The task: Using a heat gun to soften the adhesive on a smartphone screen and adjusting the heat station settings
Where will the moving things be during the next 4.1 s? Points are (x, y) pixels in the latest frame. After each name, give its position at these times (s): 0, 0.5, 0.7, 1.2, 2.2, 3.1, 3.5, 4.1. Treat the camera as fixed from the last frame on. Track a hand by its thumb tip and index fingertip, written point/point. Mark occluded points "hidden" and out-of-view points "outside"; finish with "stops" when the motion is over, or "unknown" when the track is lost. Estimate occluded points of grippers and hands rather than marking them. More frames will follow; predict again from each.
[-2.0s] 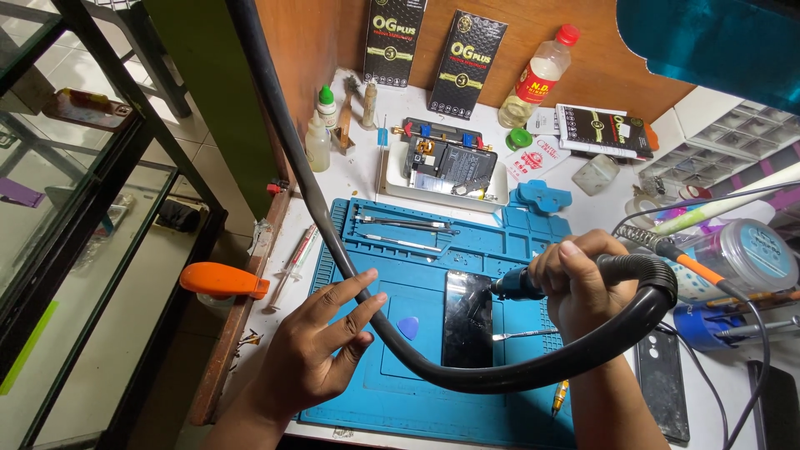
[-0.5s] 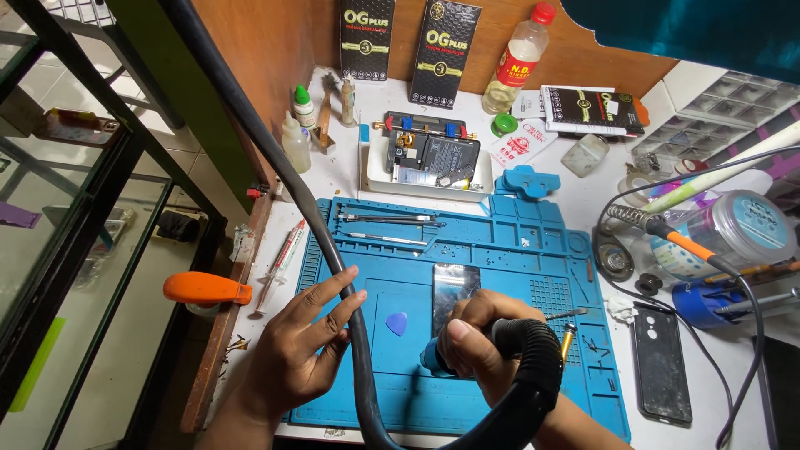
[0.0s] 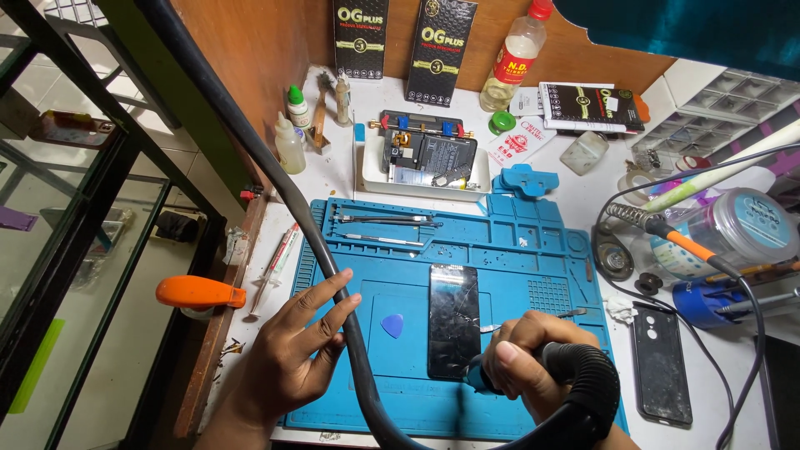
black heat gun with hose: (510, 369) (509, 371) (485, 369) (489, 368) (467, 344) (464, 252) (464, 290) (498, 354)
right hand: (499, 347)/(523, 372) (501, 350)/(523, 374) (475, 346)/(500, 371) (484, 344)/(509, 369) (476, 312)/(495, 338) (469, 213)/(484, 238) (468, 255)/(485, 278) (469, 328)/(495, 351)

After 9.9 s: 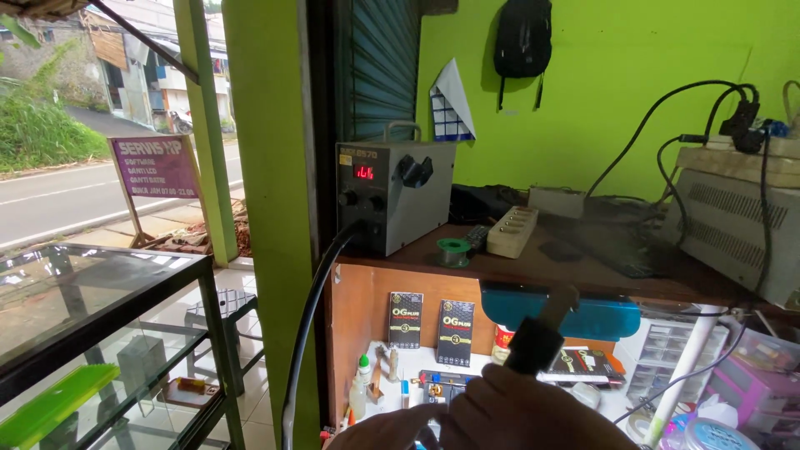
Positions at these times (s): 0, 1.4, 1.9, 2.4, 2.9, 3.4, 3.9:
black heat gun with hose: (532, 350) (411, 158) (399, 157) (371, 189) hidden hidden hidden
left hand: outside/(454, 419) (390, 203)/(389, 175) (381, 261)/(355, 210) outside outside outside outside

